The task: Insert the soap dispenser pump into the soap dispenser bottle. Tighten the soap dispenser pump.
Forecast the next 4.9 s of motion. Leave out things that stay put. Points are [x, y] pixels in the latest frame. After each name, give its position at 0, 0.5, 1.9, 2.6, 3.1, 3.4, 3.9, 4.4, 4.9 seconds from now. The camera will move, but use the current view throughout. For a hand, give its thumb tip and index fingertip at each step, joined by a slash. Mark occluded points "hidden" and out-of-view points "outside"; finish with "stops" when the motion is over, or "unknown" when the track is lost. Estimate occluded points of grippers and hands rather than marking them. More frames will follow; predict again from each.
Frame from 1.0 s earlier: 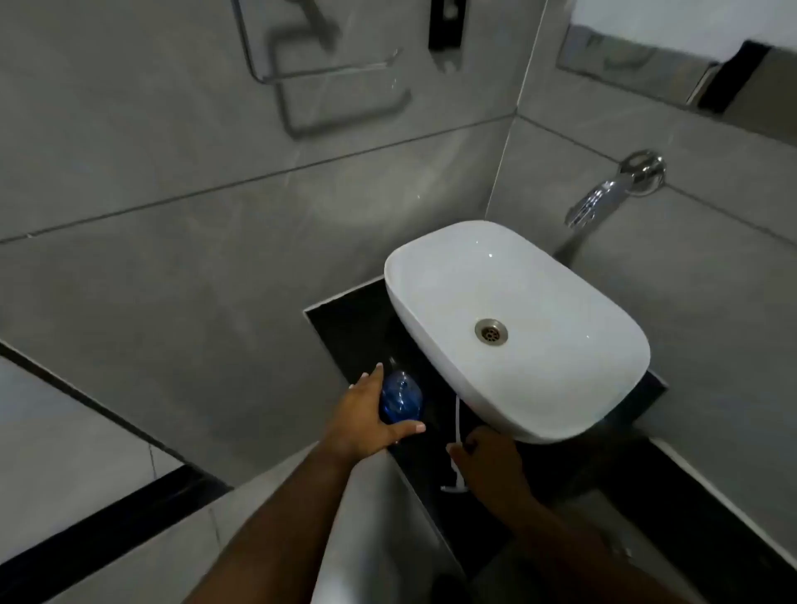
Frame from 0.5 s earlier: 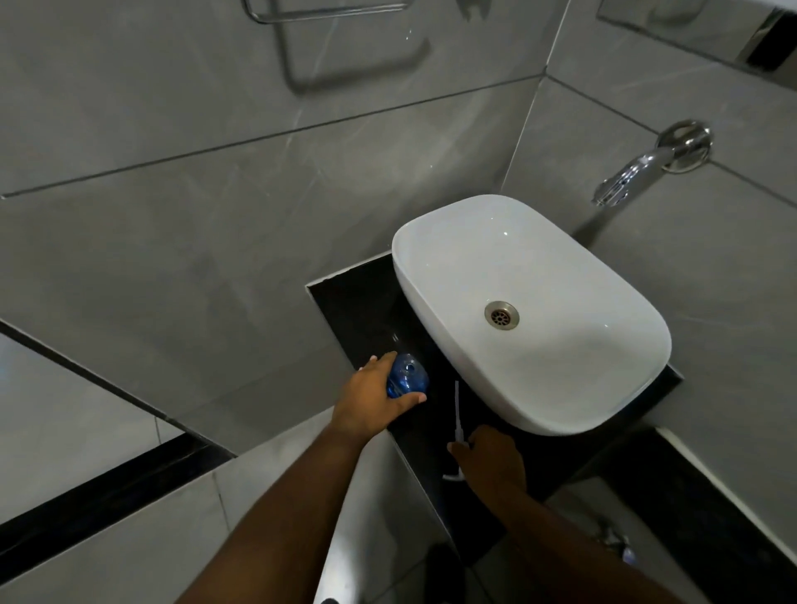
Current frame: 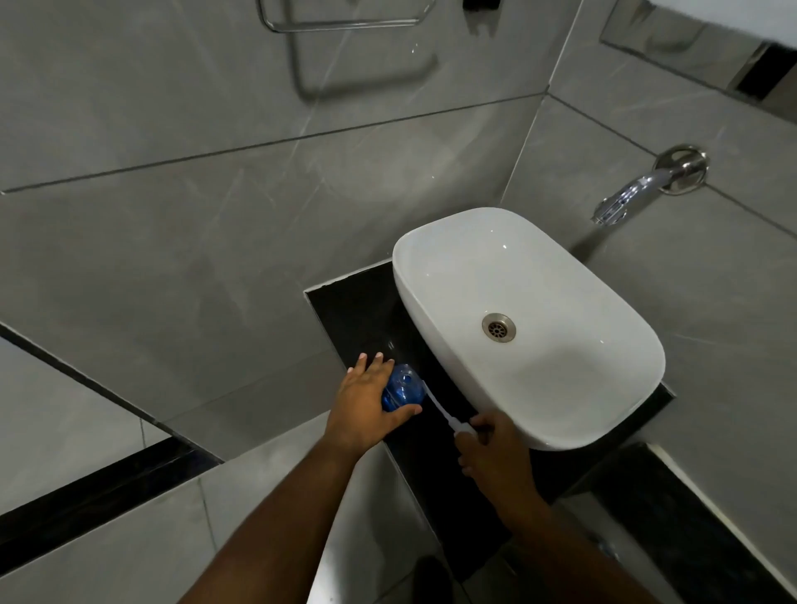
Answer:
white soap dispenser pump: [458, 426] [458, 347] [408, 374] [412, 374] [409, 371] [412, 375] [406, 373] stops
right hand: [458, 435]/[468, 430] [456, 349]/[458, 336] [399, 386]/[400, 358] [403, 385]/[404, 364] [397, 381]/[409, 358] [404, 388]/[411, 364] [395, 389]/[410, 362] [401, 386]/[403, 363] [400, 384]/[412, 371]

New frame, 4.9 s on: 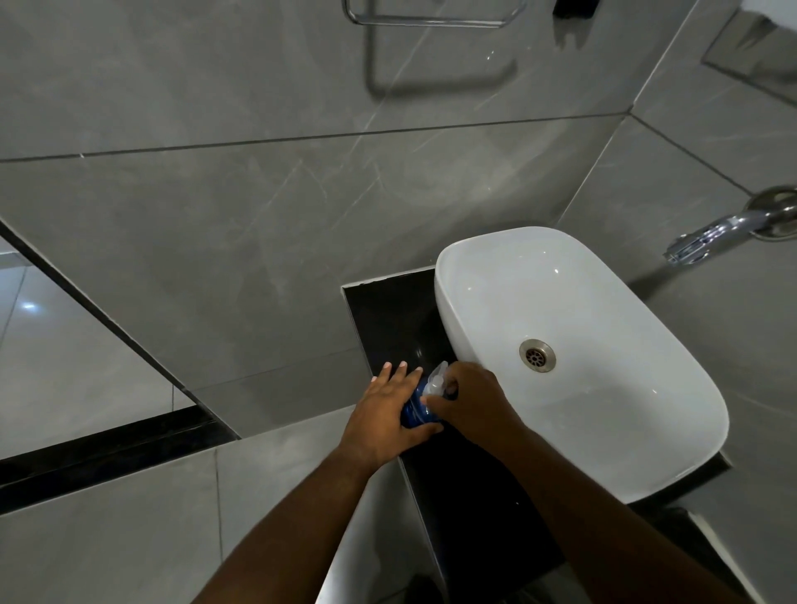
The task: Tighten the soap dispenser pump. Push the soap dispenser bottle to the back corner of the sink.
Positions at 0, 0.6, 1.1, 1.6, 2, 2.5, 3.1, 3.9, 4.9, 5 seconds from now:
blue soap dispenser bottle: [420, 406] [419, 406] [418, 406] [418, 407] [417, 406] [419, 403] [422, 401] [424, 405] [403, 364] [394, 342]
white soap dispenser pump: [435, 382] [437, 385] [439, 386] [439, 385] [436, 386] [436, 384] [439, 383] [432, 389] [412, 348] [402, 326]
left hand: [440, 423]/[418, 365] [438, 424]/[419, 362] [439, 423]/[422, 363] [437, 422]/[422, 366] [438, 425]/[422, 367] [439, 421]/[424, 368] [439, 422]/[427, 369] [439, 422]/[424, 364] [418, 384]/[399, 336] [407, 361]/[392, 320]
right hand: [424, 398]/[439, 387] [428, 401]/[439, 380] [426, 397]/[436, 377] [421, 396]/[429, 378] [428, 401]/[440, 403] [433, 396]/[444, 402] [442, 390]/[453, 345] [431, 400]/[434, 364] [416, 364]/[411, 356] [406, 342]/[403, 335]

